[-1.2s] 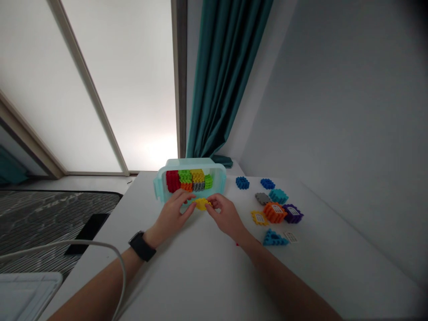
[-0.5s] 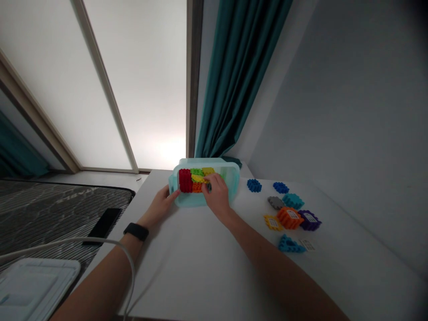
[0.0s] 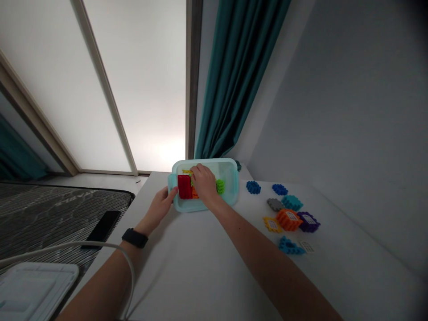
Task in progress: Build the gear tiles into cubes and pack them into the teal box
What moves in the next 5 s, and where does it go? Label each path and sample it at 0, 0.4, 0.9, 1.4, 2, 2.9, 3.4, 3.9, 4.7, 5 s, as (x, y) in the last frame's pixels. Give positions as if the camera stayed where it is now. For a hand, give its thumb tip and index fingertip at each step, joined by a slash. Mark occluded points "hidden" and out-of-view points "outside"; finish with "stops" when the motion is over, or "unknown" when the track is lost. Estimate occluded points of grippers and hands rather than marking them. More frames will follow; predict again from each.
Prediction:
dark blue gear tile stack: (253, 187) (253, 187) (253, 187) (253, 187) (253, 187) (252, 185) (243, 183) (221, 197) (205, 235) (205, 232)
right hand: (194, 174)/(191, 175) (190, 175)/(185, 171) (191, 174)/(186, 174) (211, 204)/(202, 199) (243, 198)/(244, 184) (247, 186)/(245, 180) (248, 174)/(242, 169) (218, 197)/(222, 189) (206, 244)/(199, 232) (215, 243)/(200, 226)

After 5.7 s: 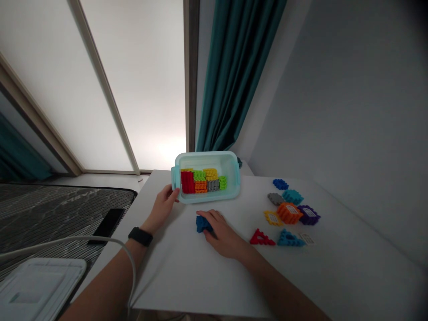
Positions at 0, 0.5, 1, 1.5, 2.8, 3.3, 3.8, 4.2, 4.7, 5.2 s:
dark blue gear tile stack: (203, 224) (206, 220) (208, 220) (210, 216) (195, 164) (190, 164) (186, 165) stops
right hand: (207, 235)/(196, 214) (210, 231)/(203, 207) (213, 228)/(204, 216) (216, 224)/(202, 212) (195, 163)/(198, 160) unknown

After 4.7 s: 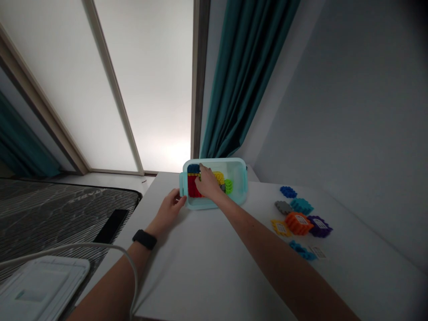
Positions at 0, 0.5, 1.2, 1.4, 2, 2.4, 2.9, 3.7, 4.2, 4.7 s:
right hand: (198, 178)/(199, 164) (197, 175)/(197, 167) (198, 173)/(196, 173) (199, 174)/(198, 171) (203, 179)/(200, 168) (226, 211)/(217, 199) (213, 187)/(204, 181) (202, 176)/(200, 175) stops

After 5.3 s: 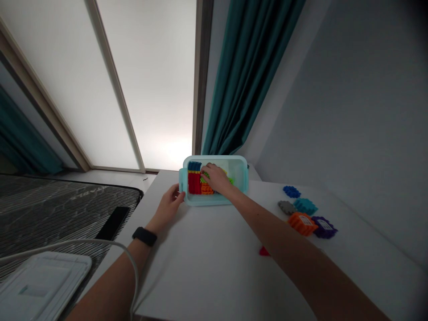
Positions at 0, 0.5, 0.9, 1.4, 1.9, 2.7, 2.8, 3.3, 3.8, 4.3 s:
right hand: (202, 175)/(201, 175) (203, 176)/(200, 174) (202, 174)/(200, 173) (201, 175)/(200, 172) (208, 177)/(204, 175) (205, 175)/(204, 173) (207, 175)/(205, 170) (215, 175)/(212, 173) (213, 175)/(211, 173) (218, 184)/(210, 175)

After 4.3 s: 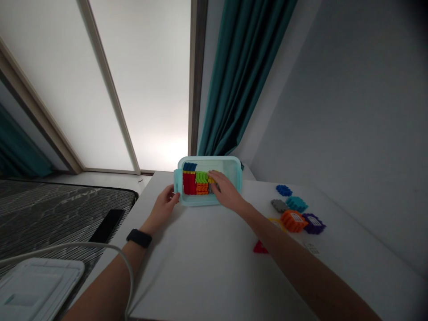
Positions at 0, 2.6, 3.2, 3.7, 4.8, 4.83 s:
royal blue gear tile stack: hidden (258, 186) (210, 173) (202, 171) stops
right hand: (213, 184)/(206, 175) (257, 193)/(254, 181) (208, 180)/(209, 174) (201, 174)/(198, 168) (216, 185)/(207, 175) (220, 189)/(210, 179)

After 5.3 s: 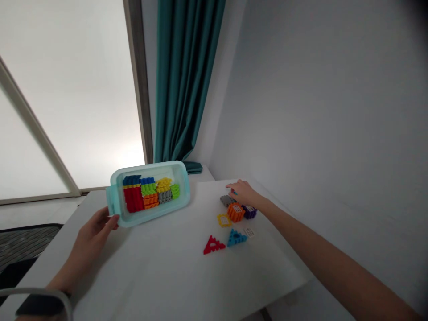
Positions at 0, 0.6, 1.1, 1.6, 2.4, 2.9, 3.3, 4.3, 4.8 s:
teal plastic box: (150, 193) (150, 194) (150, 193) (151, 193) (151, 193) (152, 192) (154, 193) (158, 197) (156, 200)
gray gear tile stack: (227, 201) (227, 199) (213, 203) (205, 207) (196, 216) (190, 229) (185, 217) (186, 222) (178, 229)
left hand: (121, 215)/(119, 209) (124, 213)/(119, 212) (122, 214)/(118, 211) (120, 215)/(119, 211) (119, 216)/(119, 208) (119, 216)/(119, 208) (118, 216)/(120, 207) (121, 223)/(122, 214) (110, 225)/(112, 216)
right hand: (229, 194)/(225, 190) (234, 203)/(222, 198) (221, 204)/(208, 198) (199, 209)/(206, 198) (194, 220)/(200, 212) (191, 235)/(185, 221) (187, 224)/(183, 210) (188, 228)/(185, 210) (180, 235)/(177, 221)

